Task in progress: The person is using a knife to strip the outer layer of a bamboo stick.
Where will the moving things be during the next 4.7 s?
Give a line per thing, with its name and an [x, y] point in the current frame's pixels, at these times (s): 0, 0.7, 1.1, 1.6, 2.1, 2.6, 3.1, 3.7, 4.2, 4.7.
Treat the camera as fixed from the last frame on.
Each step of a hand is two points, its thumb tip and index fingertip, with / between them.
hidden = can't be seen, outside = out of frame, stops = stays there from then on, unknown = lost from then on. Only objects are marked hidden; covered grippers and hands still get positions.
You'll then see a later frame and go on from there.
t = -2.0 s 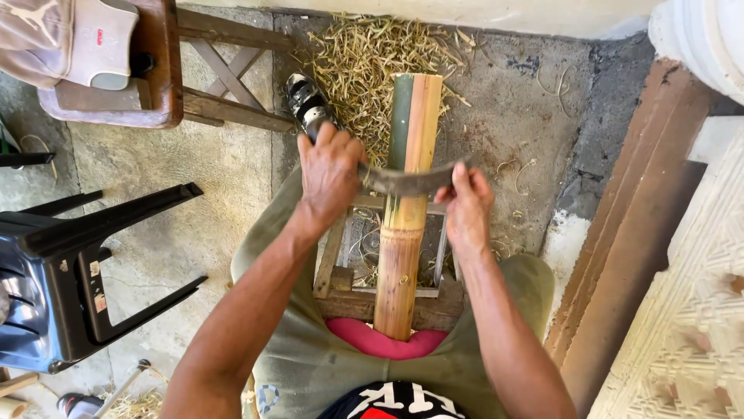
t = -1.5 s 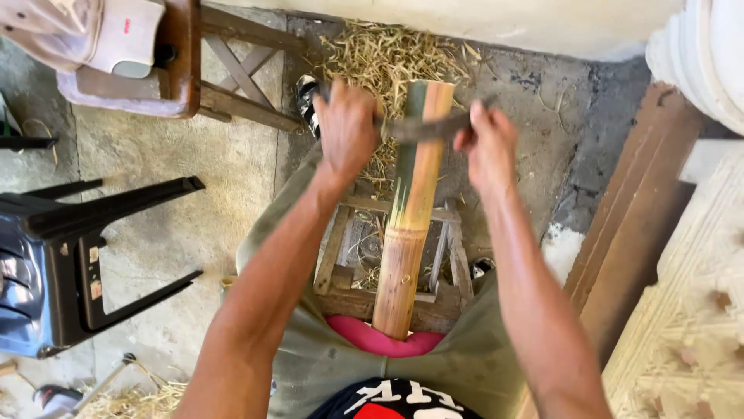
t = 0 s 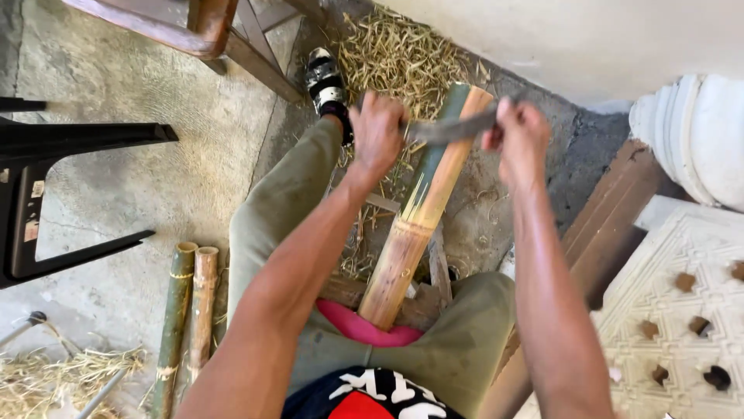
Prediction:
curved knife: [436, 132] [431, 121] [420, 159] [426, 135] [389, 173] [370, 167] [389, 259] [395, 264] [413, 192] [404, 222]
thick half-peeled bamboo stick: [423, 207] [423, 207] [423, 207] [423, 207] [426, 210] [409, 220] [404, 230] stops
left hand: [396, 128]/[401, 124] [397, 106]/[401, 108] [381, 150]/[387, 149] [388, 125]/[394, 125] [398, 174]/[394, 188] [383, 208]/[389, 210] [358, 243]/[351, 248] [368, 233]/[362, 240] [382, 168]/[380, 172] [369, 204]/[372, 194]
right hand: [506, 102]/[499, 114] [504, 89]/[495, 97] [482, 129]/[478, 139] [496, 106]/[491, 115] [386, 249]/[419, 229] [371, 280]/[389, 249] [446, 265]/[429, 266] [456, 249]/[438, 264] [482, 165]/[462, 182] [463, 195]/[446, 214]

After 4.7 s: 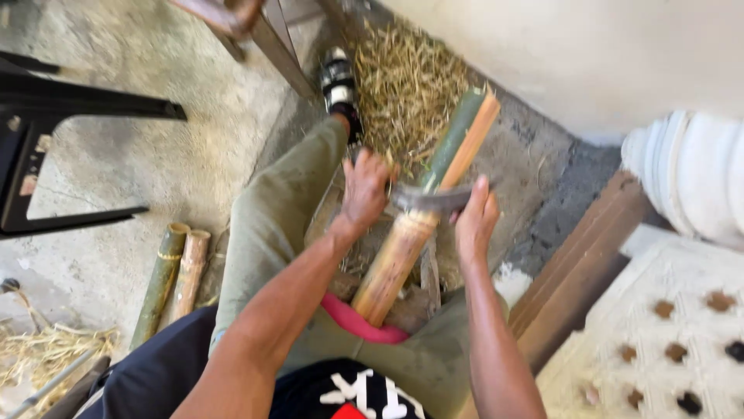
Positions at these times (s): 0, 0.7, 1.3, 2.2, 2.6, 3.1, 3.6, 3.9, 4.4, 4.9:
curved knife: [421, 200] [416, 200] [426, 176] [430, 167] [409, 217] [455, 116] [410, 223] [438, 157] [419, 207] [447, 142]
left hand: [389, 178]/[394, 168] [383, 173]/[385, 179] [398, 146]/[394, 154] [397, 139]/[398, 146] [383, 189]/[376, 200] [414, 92]/[419, 100] [386, 185]/[379, 197] [402, 127]/[406, 132] [389, 175]/[383, 183] [417, 107]/[413, 113]
right hand: [484, 180]/[462, 198] [480, 184]/[460, 198] [497, 156]/[476, 172] [501, 145]/[483, 165] [472, 194]/[448, 209] [534, 85]/[510, 111] [477, 211]/[457, 228] [516, 138]/[489, 160] [487, 191]/[458, 206] [526, 129]/[497, 145]

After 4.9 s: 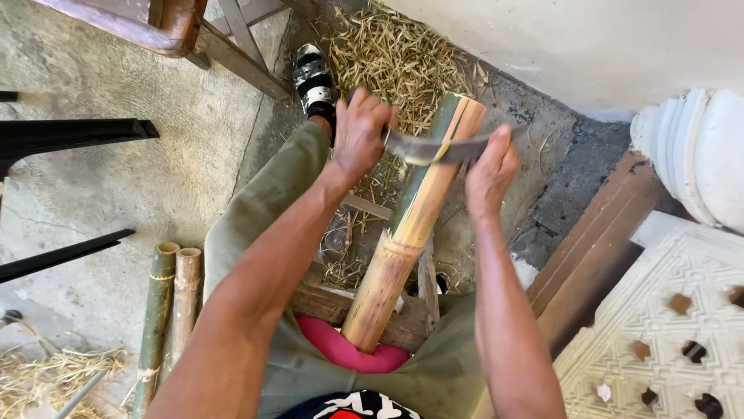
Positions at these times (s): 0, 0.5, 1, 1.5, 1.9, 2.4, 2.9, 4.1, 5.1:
curved knife: [427, 150] [402, 218] [425, 149] [378, 166] [370, 181] [348, 225] [349, 206] [390, 274] [394, 269]
thick half-peeled bamboo stick: [412, 222] [412, 222] [412, 222] [416, 221] [406, 235] [392, 263] [384, 245] [425, 301] [425, 301]
left hand: [392, 117]/[389, 124] [371, 183]/[363, 193] [392, 112]/[391, 117] [394, 168]/[385, 181] [389, 220]/[390, 227] [361, 227]/[364, 238] [360, 216]/[364, 226] [362, 260]/[358, 259] [377, 251]/[369, 260]
right hand: [507, 129]/[480, 148] [470, 202]/[444, 218] [506, 134]/[477, 151] [428, 194]/[446, 190] [355, 282]/[399, 273] [355, 315]/[359, 282] [398, 145]/[466, 127] [463, 294]/[444, 282] [466, 260]/[447, 270]

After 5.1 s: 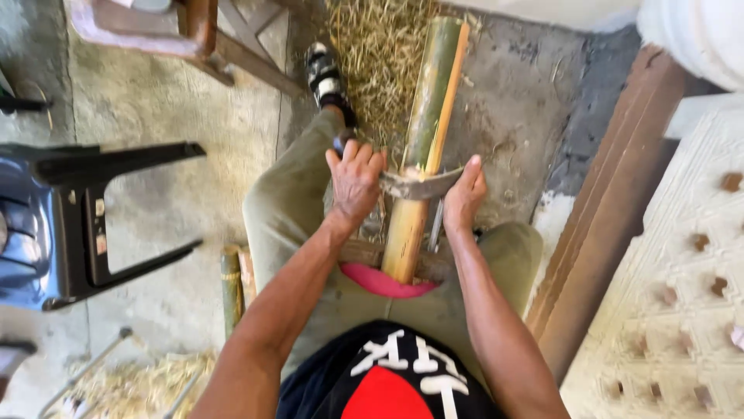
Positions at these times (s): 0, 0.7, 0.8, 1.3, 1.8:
curved knife: [407, 187] [405, 200] [408, 185] [406, 176] [405, 167]
left hand: [383, 165]/[378, 175] [381, 169]/[374, 178] [376, 161]/[381, 157] [373, 153]/[375, 158] [370, 149]/[377, 142]
right hand: [476, 168]/[462, 187] [471, 171]/[455, 187] [476, 150]/[460, 167] [472, 145]/[458, 165] [471, 126]/[456, 146]

